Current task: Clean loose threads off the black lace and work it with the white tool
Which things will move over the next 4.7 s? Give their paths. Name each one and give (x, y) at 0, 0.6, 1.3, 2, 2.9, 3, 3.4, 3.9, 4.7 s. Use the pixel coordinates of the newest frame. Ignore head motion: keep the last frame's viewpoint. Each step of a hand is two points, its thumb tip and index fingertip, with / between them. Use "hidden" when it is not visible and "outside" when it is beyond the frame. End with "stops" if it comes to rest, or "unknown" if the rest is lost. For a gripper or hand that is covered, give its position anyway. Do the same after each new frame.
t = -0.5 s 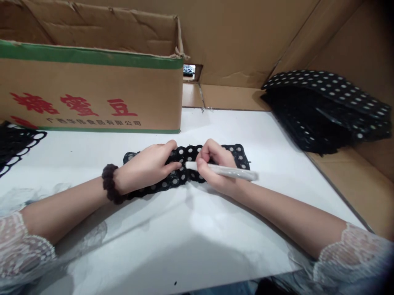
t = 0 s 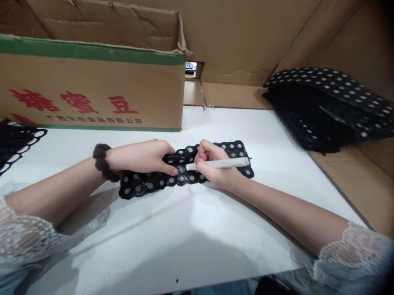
white pen-shaped tool: (218, 164) (211, 177) (217, 164) (214, 176) (206, 176) (206, 176) (213, 157) (217, 143) (216, 150)
black lace strip with white dots: (185, 166) (186, 165) (184, 162) (186, 162) (183, 161) (183, 161) (178, 160) (180, 165) (180, 166)
left hand: (178, 171)/(165, 169) (181, 169)/(174, 170) (173, 172)/(160, 170) (177, 175)/(166, 178) (171, 174)/(162, 174) (170, 175)/(161, 174) (164, 168)/(161, 153) (180, 151)/(172, 150) (178, 148)/(173, 153)
right hand: (200, 162)/(208, 161) (191, 164)/(198, 165) (197, 165)/(203, 162) (192, 170)/(197, 167) (195, 174)/(192, 174) (195, 173)/(192, 174) (204, 156)/(200, 161) (207, 143)/(205, 142) (204, 148)/(203, 161)

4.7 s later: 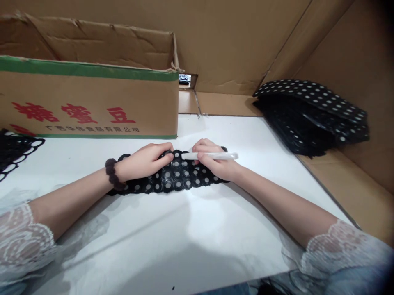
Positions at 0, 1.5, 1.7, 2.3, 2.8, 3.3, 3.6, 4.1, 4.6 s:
white pen-shaped tool: (210, 156) (208, 158) (202, 169) (206, 156) (207, 162) (202, 166) (200, 174) (216, 162) (206, 162)
left hand: (174, 154)/(169, 160) (174, 156)/(168, 162) (174, 159)/(168, 164) (176, 160)/(169, 156) (175, 170)/(163, 169) (176, 168)/(166, 171) (181, 165)/(174, 169) (179, 161)/(166, 160) (173, 171)/(160, 171)
right hand: (198, 154)/(198, 166) (195, 156)/(196, 167) (189, 164)/(191, 170) (196, 152)/(196, 166) (195, 160)/(197, 173) (189, 163)/(194, 173) (187, 164)/(189, 167) (201, 154)/(204, 167) (194, 163)/(198, 176)

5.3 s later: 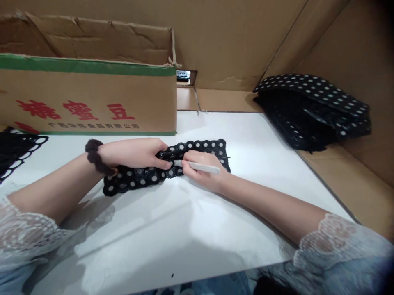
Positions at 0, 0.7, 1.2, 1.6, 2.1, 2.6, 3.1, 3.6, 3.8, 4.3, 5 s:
white pen-shaped tool: (198, 166) (206, 139) (201, 150) (198, 150) (197, 151) (194, 152) (199, 147) (200, 145) (200, 145) (195, 150) (194, 152)
left hand: (171, 165)/(158, 164) (167, 171)/(160, 170) (165, 167)/(158, 172) (165, 168)/(158, 172) (166, 165)/(155, 174) (166, 167)/(155, 173) (166, 172)/(154, 173) (162, 172)/(153, 171) (163, 174)/(158, 170) (168, 169)/(165, 161) (164, 162)/(164, 161)
right hand: (184, 163)/(189, 170) (190, 143)/(191, 149) (185, 151)/(193, 159) (181, 153)/(187, 160) (178, 158)/(183, 162) (176, 159)/(181, 163) (189, 145)/(186, 153) (198, 135)/(197, 146) (194, 135)/(195, 148) (187, 146)/(189, 152) (183, 152)/(186, 157)

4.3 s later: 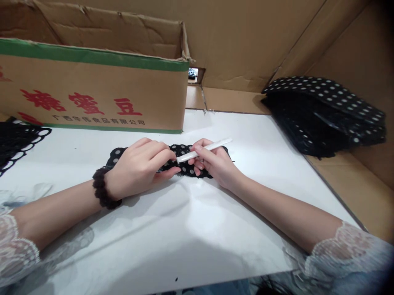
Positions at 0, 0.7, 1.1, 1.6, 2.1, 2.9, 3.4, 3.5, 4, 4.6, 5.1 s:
white pen-shaped tool: (204, 150) (203, 152) (204, 153) (204, 155) (214, 141) (215, 142) (217, 143) (219, 147) (214, 147) (218, 146) (218, 142)
black lace strip with white dots: (171, 161) (170, 160) (169, 161) (170, 160) (171, 161) (172, 163) (174, 163) (174, 163) (174, 163) (174, 164) (174, 169)
left hand: (175, 169)/(171, 160) (170, 161)/(170, 160) (173, 162)/(170, 164) (173, 165)/(171, 169) (168, 153)/(169, 140) (167, 144)/(173, 144) (176, 145)/(182, 147) (175, 144)/(181, 146) (173, 145)/(182, 145) (184, 145)/(186, 145) (188, 149)/(188, 151)
right hand: (196, 146)/(197, 152) (192, 152)/(194, 157) (190, 154)/(194, 159) (188, 158)/(192, 163) (203, 136)/(206, 147) (207, 133)/(201, 144) (203, 139)/(201, 142) (203, 142)/(204, 143) (199, 146)/(199, 146) (201, 143)/(199, 141) (195, 137)/(196, 137)

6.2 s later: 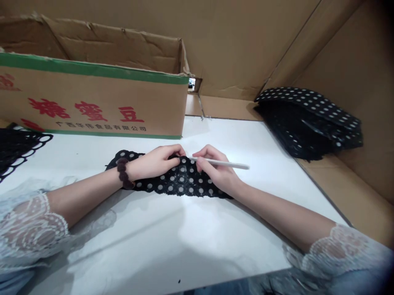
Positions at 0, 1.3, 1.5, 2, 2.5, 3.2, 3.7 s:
white pen-shaped tool: (219, 162) (202, 175) (204, 183) (213, 160) (215, 165) (209, 176) (214, 171)
left hand: (181, 158)/(186, 160) (182, 158)/(183, 158) (180, 159)/(181, 160) (180, 158)/(180, 158) (183, 167)/(181, 160) (183, 169)/(172, 171) (180, 166)/(173, 166)
right hand: (198, 158)/(197, 159) (193, 166)/(193, 167) (192, 167)/(190, 168) (200, 155)/(202, 157) (199, 166)/(202, 165) (195, 171)/(197, 172) (198, 168)/(203, 169)

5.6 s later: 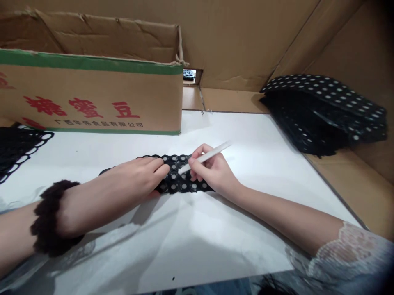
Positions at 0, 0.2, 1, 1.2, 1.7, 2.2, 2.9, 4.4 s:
white pen-shaped tool: (205, 157) (200, 162) (199, 165) (200, 164) (199, 164) (199, 162) (198, 161) (206, 161)
left hand: (157, 190)/(161, 184) (149, 183)/(159, 185) (157, 184)/(162, 183) (160, 183)/(166, 181) (161, 185)/(156, 185) (164, 185)/(164, 184) (168, 184)/(159, 185) (173, 187)/(165, 188)
right hand: (188, 160)/(194, 163) (185, 163)/(194, 168) (185, 167)/(193, 172) (185, 166)/(194, 171) (186, 166)/(194, 171) (183, 164)/(192, 170) (185, 159)/(194, 169) (193, 160)/(203, 169)

